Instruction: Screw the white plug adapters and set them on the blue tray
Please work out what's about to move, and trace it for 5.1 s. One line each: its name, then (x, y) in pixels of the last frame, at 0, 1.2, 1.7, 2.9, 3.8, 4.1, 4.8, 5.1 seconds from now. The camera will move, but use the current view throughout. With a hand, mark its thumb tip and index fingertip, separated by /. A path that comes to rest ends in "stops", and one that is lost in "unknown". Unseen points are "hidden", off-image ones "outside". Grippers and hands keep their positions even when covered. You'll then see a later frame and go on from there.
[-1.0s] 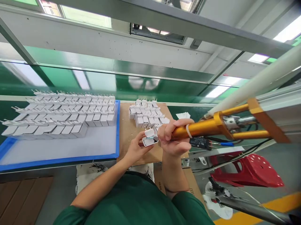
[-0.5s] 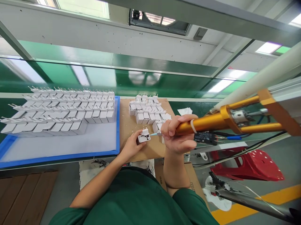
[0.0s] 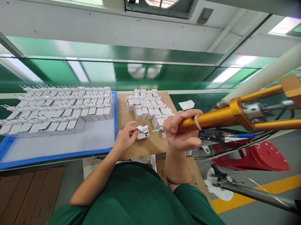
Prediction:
orange suspended tool with blue tip: (223, 117) (224, 117) (221, 116) (222, 115) (220, 115) (220, 114) (215, 115) (213, 115)
white plug adapter: (142, 132) (143, 131) (144, 134) (144, 136) (145, 137) (145, 137) (146, 137) (147, 138)
left hand: (136, 132)/(137, 124) (139, 136)/(142, 122) (144, 140)/(144, 130) (144, 139)/(146, 131) (145, 140)/(148, 133) (144, 139)/(147, 134) stops
right hand: (197, 145)/(184, 118) (201, 146)/(186, 118) (199, 141)/(185, 119) (197, 141)/(185, 116) (196, 140)/(186, 116) (194, 139)/(186, 116) (192, 139)/(184, 116) (191, 140)/(183, 116)

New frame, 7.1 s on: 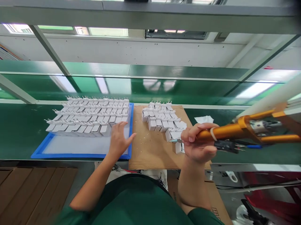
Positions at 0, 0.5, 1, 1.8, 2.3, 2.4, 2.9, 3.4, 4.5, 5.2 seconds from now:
orange suspended tool with blue tip: (234, 131) (237, 133) (236, 133) (237, 135) (234, 137) (235, 137) (233, 137) (233, 137) (233, 140) (236, 139)
white plug adapter: (152, 124) (151, 125) (154, 144) (156, 144) (160, 145) (160, 145) (160, 144) (159, 144) (161, 144) (164, 145)
left hand: (134, 132)/(128, 122) (150, 132)/(150, 121) (153, 153)/(155, 139) (157, 151)/(155, 140) (157, 150)/(160, 135) (157, 150)/(161, 135) (156, 149)/(161, 135) (156, 149)/(160, 135) (166, 154)/(160, 139) (172, 154)/(165, 137)
right hand: (213, 150)/(201, 128) (216, 154)/(203, 132) (216, 153)/(202, 131) (212, 158)/(199, 132) (207, 160)/(195, 130) (205, 159)/(195, 132) (203, 156)/(191, 131) (202, 157)/(195, 132) (203, 168)/(194, 133) (201, 161)/(193, 135)

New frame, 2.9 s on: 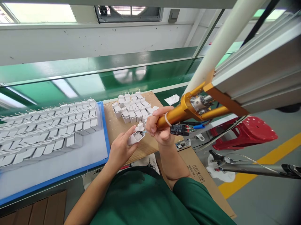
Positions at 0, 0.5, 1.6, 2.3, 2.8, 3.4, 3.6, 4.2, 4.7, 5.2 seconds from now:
left hand: (135, 141)/(135, 126) (134, 141)/(135, 127) (144, 142)/(137, 130) (147, 142)/(139, 127) (147, 141)/(139, 127) (147, 140)/(139, 127) (146, 141)/(139, 127) (140, 142)/(135, 131) (137, 135)/(138, 128) (136, 138)/(136, 123)
right hand: (163, 138)/(152, 116) (162, 139)/(155, 116) (161, 150)/(150, 118) (157, 145)/(149, 121) (158, 145)/(149, 122) (158, 144)/(152, 121) (157, 143)/(150, 122) (161, 150)/(152, 121) (166, 144)/(155, 120) (168, 144)/(157, 120)

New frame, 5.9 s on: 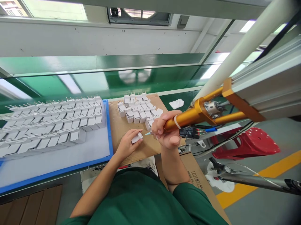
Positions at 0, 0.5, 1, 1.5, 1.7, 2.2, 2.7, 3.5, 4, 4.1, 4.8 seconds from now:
orange suspended tool with blue tip: (193, 115) (194, 115) (194, 116) (193, 114) (193, 114) (189, 113) (187, 110) (186, 109) (190, 110) (191, 111) (196, 111)
white plug adapter: (137, 137) (138, 138) (138, 138) (137, 138) (138, 138) (104, 131) (86, 132) (75, 135) (84, 136) stops
white plug adapter: (130, 116) (130, 116) (130, 116) (130, 116) (130, 116) (130, 116) (130, 116) (130, 116) (130, 116) (130, 116) (137, 141)
left hand: (142, 139)/(143, 131) (138, 139)/(142, 133) (138, 139)/(142, 133) (139, 140)/(137, 137) (138, 143)/(138, 139) (108, 137)/(109, 130) (93, 138)/(94, 131) (89, 133)/(85, 134) (128, 127)/(123, 118) (132, 123)/(127, 112) (135, 150)/(139, 137)
right hand: (175, 143)/(165, 120) (175, 142)/(165, 119) (176, 142)/(167, 119) (176, 140)/(165, 118) (174, 138)/(166, 119) (176, 138)/(165, 118) (180, 135)/(165, 114) (181, 131)/(164, 113) (183, 135)/(167, 113) (184, 136)/(169, 115) (187, 136)/(170, 116)

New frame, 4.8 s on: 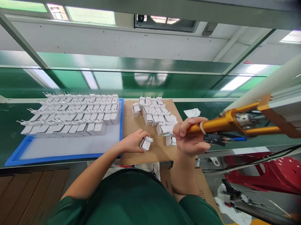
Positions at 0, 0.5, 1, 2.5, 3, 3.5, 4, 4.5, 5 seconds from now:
orange suspended tool with blue tip: (222, 124) (219, 124) (220, 124) (220, 127) (220, 128) (220, 128) (219, 129) (219, 130) (223, 131)
white plug adapter: (146, 143) (148, 143) (148, 141) (153, 139) (153, 139) (153, 139) (153, 139) stops
left hand: (143, 152)/(149, 139) (149, 150)/(146, 135) (145, 144)/(147, 138) (150, 144)/(153, 132) (149, 144)/(153, 133) (149, 144)/(152, 132) (156, 147)/(153, 136) (161, 149)/(155, 138) (162, 150)/(157, 137)
right hand: (208, 149)/(190, 125) (205, 149)/(189, 124) (204, 149)/(188, 125) (198, 151)/(188, 125) (197, 152)/(186, 126) (197, 152)/(186, 126) (193, 161)/(177, 127) (193, 160)/(179, 128) (195, 159)/(181, 130)

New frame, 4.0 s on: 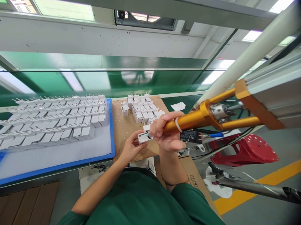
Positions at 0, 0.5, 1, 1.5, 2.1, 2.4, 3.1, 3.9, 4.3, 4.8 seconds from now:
orange suspended tool with blue tip: (198, 117) (198, 118) (200, 119) (201, 119) (201, 119) (202, 119) (203, 119) (204, 119) (203, 118) (201, 116)
left hand: (148, 143)/(145, 133) (152, 144)/(146, 134) (153, 144)/(148, 133) (153, 145)/(147, 133) (151, 145)/(146, 133) (148, 143)/(145, 132) (142, 135)/(143, 129) (141, 136)/(143, 128) (141, 137)/(143, 124) (144, 138)/(144, 132)
right hand: (179, 149)/(163, 120) (178, 149)/(165, 121) (180, 148)/(166, 123) (180, 147)/(166, 123) (180, 146)/(166, 123) (182, 153)/(167, 123) (186, 147)/(173, 122) (186, 145)/(173, 122) (185, 143)/(172, 121) (185, 142)/(173, 120)

